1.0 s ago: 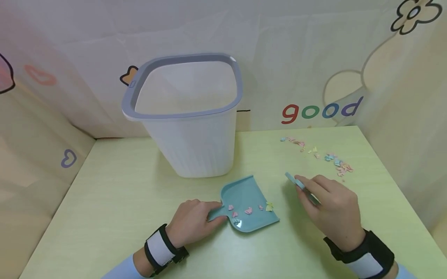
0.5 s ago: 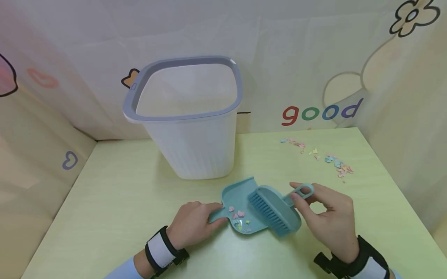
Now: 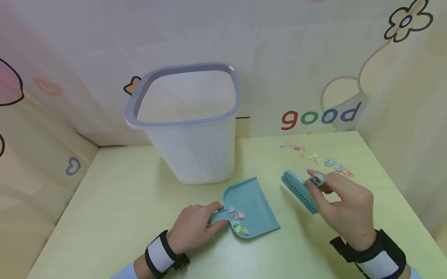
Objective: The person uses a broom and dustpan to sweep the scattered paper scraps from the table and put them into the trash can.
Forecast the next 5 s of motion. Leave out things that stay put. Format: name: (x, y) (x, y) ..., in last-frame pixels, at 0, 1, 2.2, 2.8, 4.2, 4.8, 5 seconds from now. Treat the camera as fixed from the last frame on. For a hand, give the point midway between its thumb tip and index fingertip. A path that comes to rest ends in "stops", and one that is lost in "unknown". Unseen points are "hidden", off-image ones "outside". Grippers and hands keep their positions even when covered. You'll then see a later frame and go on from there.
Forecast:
teal dustpan: (249, 208) (243, 126) (186, 71) (216, 151) (236, 223) (246, 216) (250, 213)
teal hand brush: (302, 191) (314, 194) (319, 196) (320, 170) (292, 182) (315, 165) (331, 175)
pastel paper scraps: (239, 222) (233, 156) hidden hidden hidden hidden hidden
left hand: (229, 211) (211, 146) (168, 102) (190, 175) (219, 227) (228, 220) (231, 218)
right hand: (306, 176) (313, 177) (319, 177) (322, 157) (301, 193) (327, 162) (331, 161)

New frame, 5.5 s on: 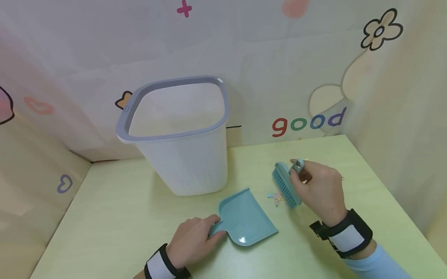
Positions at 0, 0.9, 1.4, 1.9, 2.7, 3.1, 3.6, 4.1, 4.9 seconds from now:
teal dustpan: (245, 218) (246, 217) (248, 217) (243, 218) (243, 204) (235, 164) (200, 101) (175, 83) (173, 87)
teal hand brush: (287, 183) (267, 195) (278, 188) (270, 215) (307, 190) (299, 194) (298, 197) stops
pastel paper scraps: (277, 198) (267, 206) (237, 230) (237, 230) (231, 218) (227, 192) (204, 136) (176, 114) hidden
left hand: (226, 223) (229, 226) (228, 226) (229, 225) (224, 212) (209, 180) (179, 128) (161, 111) (161, 127)
right hand: (291, 166) (269, 189) (283, 175) (271, 189) (306, 168) (294, 175) (295, 178) stops

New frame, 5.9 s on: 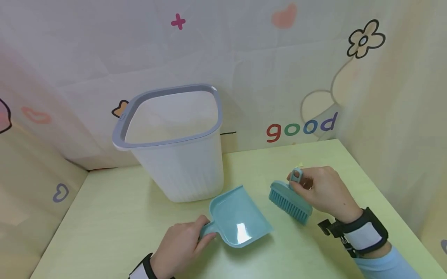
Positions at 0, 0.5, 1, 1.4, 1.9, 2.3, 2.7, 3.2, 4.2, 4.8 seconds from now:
teal dustpan: (237, 217) (241, 222) (240, 222) (240, 223) (241, 222) (240, 222) (239, 222) (241, 222) (240, 225) (223, 177)
teal hand brush: (291, 201) (291, 199) (296, 193) (334, 169) (331, 172) (301, 182) (266, 204) (278, 174) (254, 204) (297, 168)
pastel paper scraps: (324, 177) (324, 177) (324, 177) (324, 177) (326, 179) (296, 197) (266, 215) (231, 236) (234, 237) (214, 203)
left hand: (216, 225) (219, 228) (218, 233) (219, 234) (218, 234) (218, 234) (219, 234) (220, 234) (220, 231) (196, 194)
right hand: (289, 181) (289, 179) (296, 171) (336, 154) (332, 170) (299, 181) (265, 211) (288, 168) (264, 192) (311, 160)

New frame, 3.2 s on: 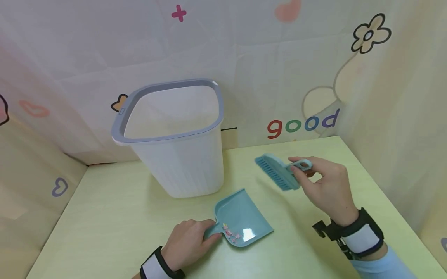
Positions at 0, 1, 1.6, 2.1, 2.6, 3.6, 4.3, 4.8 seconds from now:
teal dustpan: (241, 219) (240, 221) (224, 173) (183, 93) (164, 84) (165, 93) (236, 208) (241, 215)
teal hand brush: (279, 171) (254, 201) (298, 165) (310, 164) (319, 160) (326, 148) (301, 163) (285, 187)
pastel paper scraps: (230, 232) (234, 234) (214, 200) (179, 122) (166, 114) hidden hidden hidden
pastel paper scraps: (306, 165) (306, 165) (306, 165) (306, 165) (306, 165) (306, 165) (293, 182) (284, 192)
left hand: (219, 230) (220, 227) (197, 190) (158, 123) (148, 110) (149, 137) (217, 214) (224, 219)
right hand: (289, 165) (265, 189) (313, 157) (324, 153) (334, 148) (331, 145) (305, 164) (291, 179)

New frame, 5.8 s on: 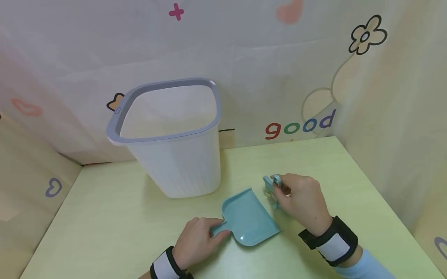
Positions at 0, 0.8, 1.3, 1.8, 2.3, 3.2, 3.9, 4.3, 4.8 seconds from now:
teal dustpan: (248, 218) (248, 218) (246, 219) (244, 208) (222, 162) (192, 104) (168, 87) (170, 94) (167, 88)
teal hand brush: (272, 190) (280, 181) (259, 208) (283, 181) (294, 180) hidden (292, 179) stops
pastel paper scraps: (271, 201) (236, 221) (236, 221) (233, 214) (206, 170) (176, 114) (161, 111) hidden hidden
left hand: (231, 227) (229, 226) (229, 226) (224, 217) (198, 178) (168, 122) (150, 108) (152, 111) (150, 114)
right hand: (274, 181) (276, 178) (260, 191) (289, 167) (298, 160) unknown

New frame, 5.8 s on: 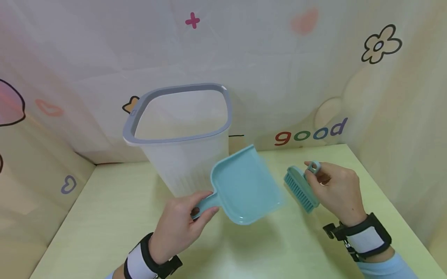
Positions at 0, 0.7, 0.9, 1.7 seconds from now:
teal dustpan: (244, 186) (256, 222) (249, 225) hidden
teal hand brush: (302, 188) (277, 196) (262, 204) hidden
left hand: (221, 199) (239, 227) (242, 233) unknown
right hand: (304, 169) (273, 188) (258, 203) unknown

